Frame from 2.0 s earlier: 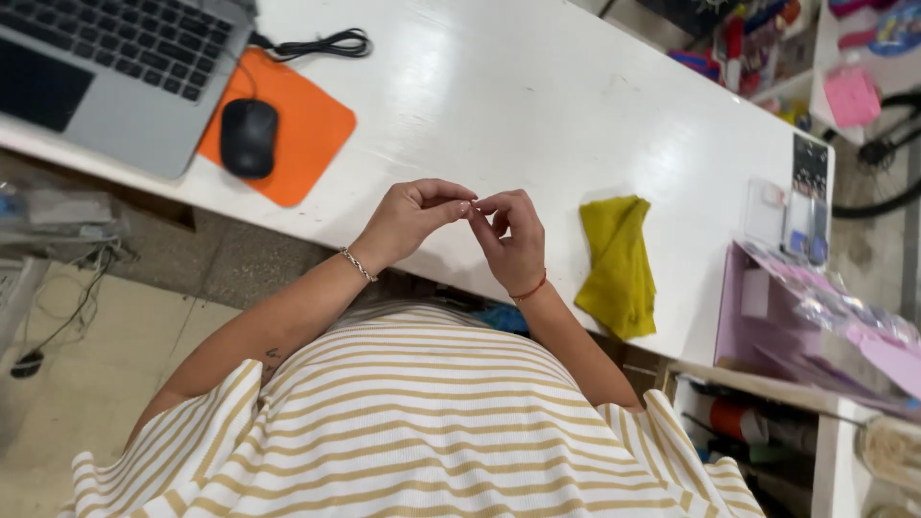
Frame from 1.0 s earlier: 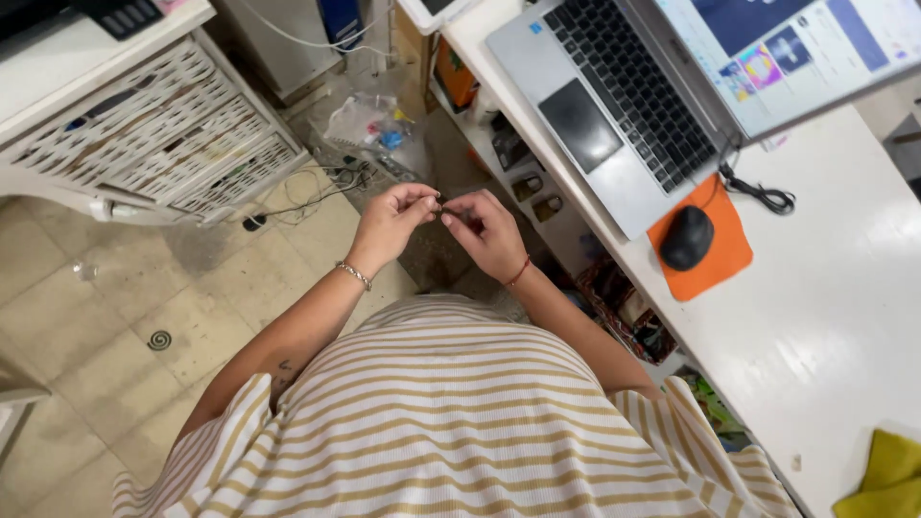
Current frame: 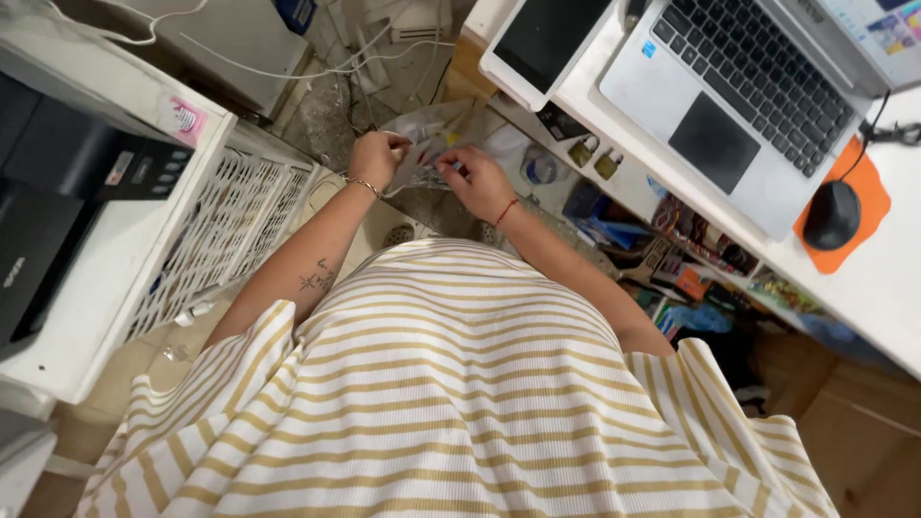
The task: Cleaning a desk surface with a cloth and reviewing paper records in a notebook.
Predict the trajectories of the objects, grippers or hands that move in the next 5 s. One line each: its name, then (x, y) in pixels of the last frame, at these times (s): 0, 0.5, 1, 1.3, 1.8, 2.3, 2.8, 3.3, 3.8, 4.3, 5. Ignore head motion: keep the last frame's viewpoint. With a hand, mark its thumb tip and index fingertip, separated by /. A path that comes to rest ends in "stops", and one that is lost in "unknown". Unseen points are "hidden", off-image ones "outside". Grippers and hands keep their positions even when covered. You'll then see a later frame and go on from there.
yellow-green cloth: outside outside outside outside outside outside outside outside (909, 306) outside outside
left hand: (408, 149)/(411, 142) (485, 186)/(478, 182) (674, 327)/(672, 324) (751, 407)/(746, 407) (900, 394)/(899, 400) outside outside outside outside outside outside
right hand: (438, 165)/(439, 159) (491, 201)/(491, 193) (664, 348)/(656, 340) (728, 414)/(724, 403) (855, 399)/(862, 392) outside outside outside outside outside outside

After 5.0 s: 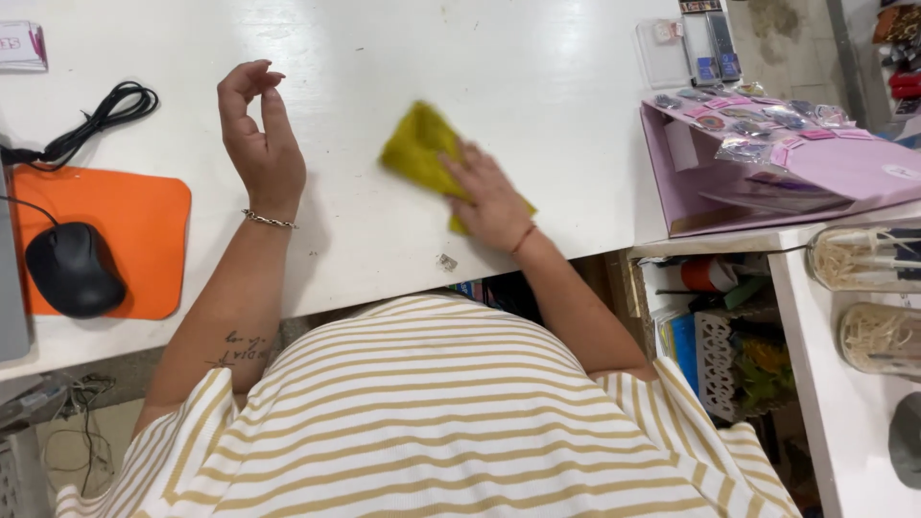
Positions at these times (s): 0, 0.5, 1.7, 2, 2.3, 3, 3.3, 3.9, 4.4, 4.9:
yellow-green cloth: (432, 155) (440, 191) (245, 161) (286, 173) (229, 219) (240, 203) (181, 314) (177, 379) (299, 248) (593, 158)
black wired mouse: (75, 269) (75, 269) (75, 269) (75, 269) (55, 253) (40, 261) (32, 267) (35, 264) (51, 273) (51, 273)
orange mouse pad: (112, 239) (112, 239) (112, 239) (112, 239) (102, 214) (81, 212) (80, 215) (102, 226) stops
left hand: (264, 94)/(267, 68) (263, 174)/(264, 153) (137, 313)/(131, 295) (177, 289)/(157, 306) (127, 265)/(126, 273) (84, 268)/(89, 277) (88, 268)/(92, 278) (153, 268)/(145, 269) (287, 255)/(285, 237) (358, 232)/(360, 220)
right hand: (447, 198)/(438, 152) (448, 243)/(453, 192) (241, 215)/(249, 164) (268, 197)/(282, 140) (241, 256)/(217, 215) (232, 233)/(232, 185) (222, 331)/(168, 318) (217, 369)/(158, 371) (289, 298)/(282, 262) (576, 168)/(604, 143)

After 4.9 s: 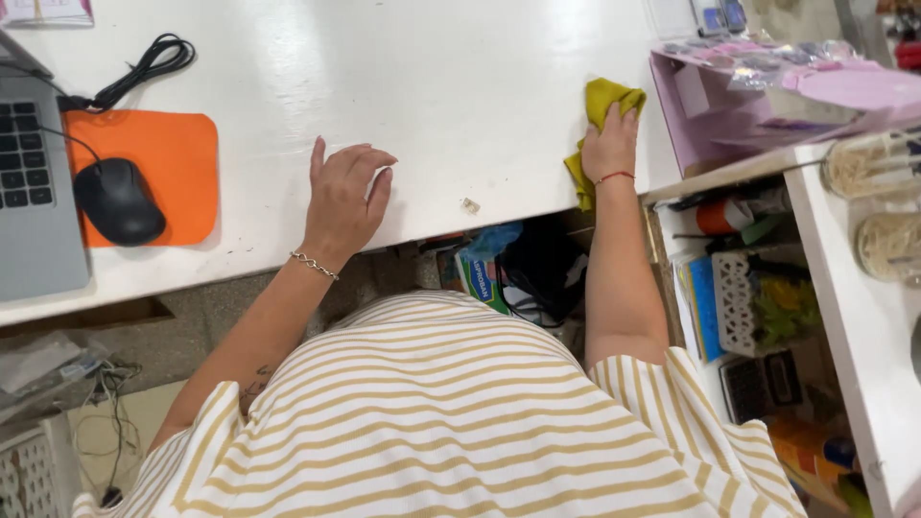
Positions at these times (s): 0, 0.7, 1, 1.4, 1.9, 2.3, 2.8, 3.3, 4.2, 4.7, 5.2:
yellow-green cloth: (606, 115) (301, 141) (295, 137) (302, 127) (304, 125) (303, 123) (338, 92) (369, 117) (369, 117) (369, 117) (246, 112)
black wired mouse: (119, 201) (123, 187) (138, 178) (38, 179) (19, 183) (25, 191) stops
orange mouse pad: (153, 173) (153, 173) (153, 173) (153, 173) (153, 173) (153, 173) (183, 162) (246, 201) (205, 436) (207, 374) (238, 326)
left hand: (390, 172)/(392, 161) (192, 192)/(136, 175) (194, 188)/(87, 146) (70, 192)/outside (42, 200)/outside (114, 191)/(11, 152) (255, 214)/(247, 214) (315, 238)/(297, 228) (167, 456)/(172, 484) (143, 420)/(145, 398) (182, 352)/(178, 328)
right hand: (589, 125)/(616, 99) (319, 175)/(290, 130) (308, 168)/(290, 124) (304, 158)/(295, 114) (302, 156)/(297, 112) (303, 155)/(299, 110) (333, 128)/(328, 75) (329, 214)/(322, 193) (223, 403)/(213, 407) (255, 337)/(231, 299) (261, 144)/(242, 101)

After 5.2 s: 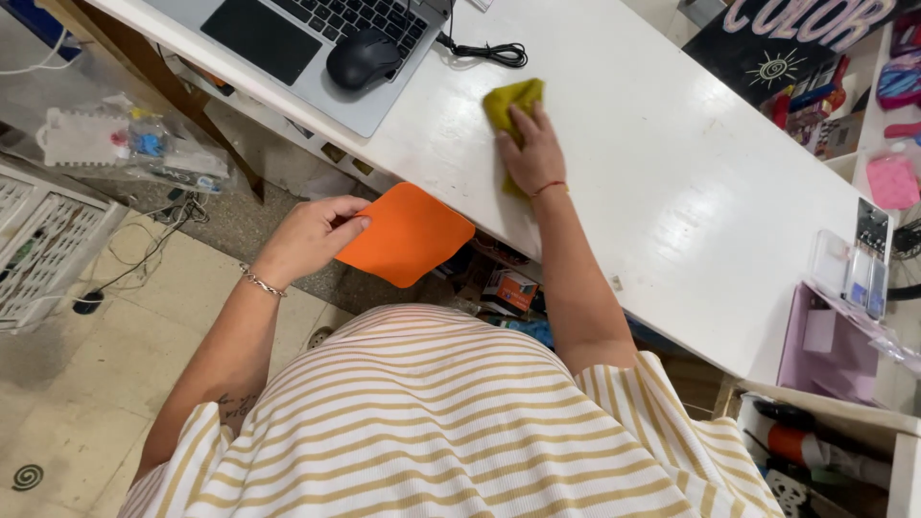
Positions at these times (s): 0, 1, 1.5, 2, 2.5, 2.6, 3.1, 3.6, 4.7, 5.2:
yellow-green cloth: (511, 115) (420, 121) (516, 174) (414, 167) (621, 184) (612, 164) (608, 133) (611, 156) (611, 156) (553, 169)
black wired mouse: (363, 59) (363, 59) (363, 59) (363, 59) (363, 59) (363, 59) (363, 59) (373, 60) (468, 119) (459, 125)
orange mouse pad: (406, 235) (344, 247) (349, 171) (369, 51) (476, 137) (480, 137) (466, 122) (458, 121) (462, 127) (462, 127)
left hand: (369, 221)/(373, 205) (304, 228)/(319, 224) (285, 139)/(295, 120) (309, 48)/(310, 39) (443, 108)/(446, 68) (450, 118)/(459, 71) (490, 184)/(487, 140) (377, 90)/(372, 11) (489, 146)/(502, 80) (570, 211)/(586, 167)
right hand: (498, 139)/(510, 108) (428, 140)/(421, 114) (511, 171)/(522, 152) (413, 185)/(416, 151) (604, 195)/(630, 175) (593, 176)/(618, 156) (585, 150)/(614, 122) (450, 147)/(466, 113) (551, 138)/(568, 117) (537, 211)/(549, 181)

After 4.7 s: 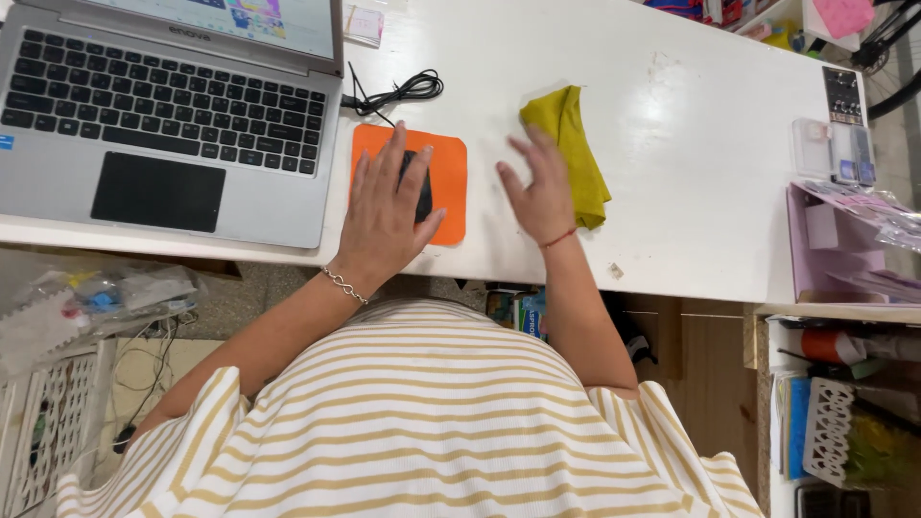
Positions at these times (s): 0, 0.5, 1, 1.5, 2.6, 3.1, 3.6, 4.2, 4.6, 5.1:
yellow-green cloth: (570, 151) (514, 185) (614, 232) (305, 360) (116, 168) (123, 86) (71, 111) outside outside outside
left hand: (445, 206)/(432, 145) (550, 241)/(549, 193) (551, 274)/(556, 236) (269, 353)/(278, 314) outside outside outside outside outside outside
right hand: (501, 162)/(511, 135) (514, 227)/(514, 194) (609, 261)/(622, 234) (350, 356)/(319, 330) (169, 189)/(126, 134) (160, 129)/(139, 83) (118, 156)/(100, 111) outside outside outside

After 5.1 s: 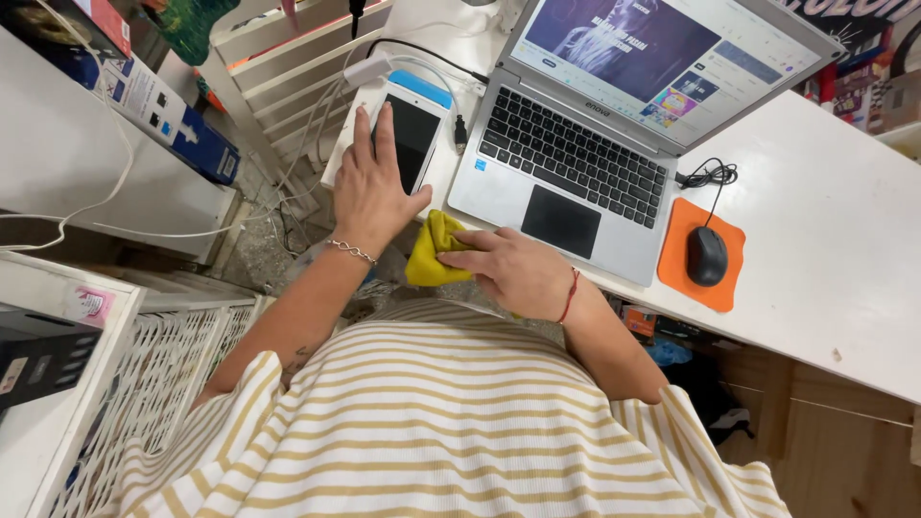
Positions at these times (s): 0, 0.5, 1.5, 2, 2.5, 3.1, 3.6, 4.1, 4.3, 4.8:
yellow-green cloth: (437, 250) (447, 245) (441, 69) (450, 87) (423, 126) (428, 182) (439, 156) (487, 129) (483, 138) (485, 140)
white and blue payment terminal: (404, 138) (401, 142) (396, 149) (313, 138) (326, 125) (332, 124) (338, 130) (394, 135) (410, 126) (413, 118)
white cable with black USB plug: (460, 131) (460, 131) (460, 131) (460, 131) (460, 131) (460, 131) (410, 104) (464, 81) (463, 96) (468, 94)
left hand: (427, 190)/(384, 105) (415, 198)/(375, 116) (396, 211)/(373, 134) (338, 190)/(281, 120) (341, 184)/(300, 109) (346, 188)/(306, 109) (353, 192)/(314, 114) (409, 189)/(372, 115) (430, 176)/(392, 107) (442, 168)/(390, 88)
right hand: (477, 275)/(440, 255) (485, 270)/(447, 250) (462, 100)/(424, 89) (457, 116)/(432, 113) (439, 159)/(411, 157) (441, 173)/(432, 187) (431, 118)/(427, 115) (493, 90)/(488, 84) (484, 107)/(485, 105) (481, 107)/(490, 112)

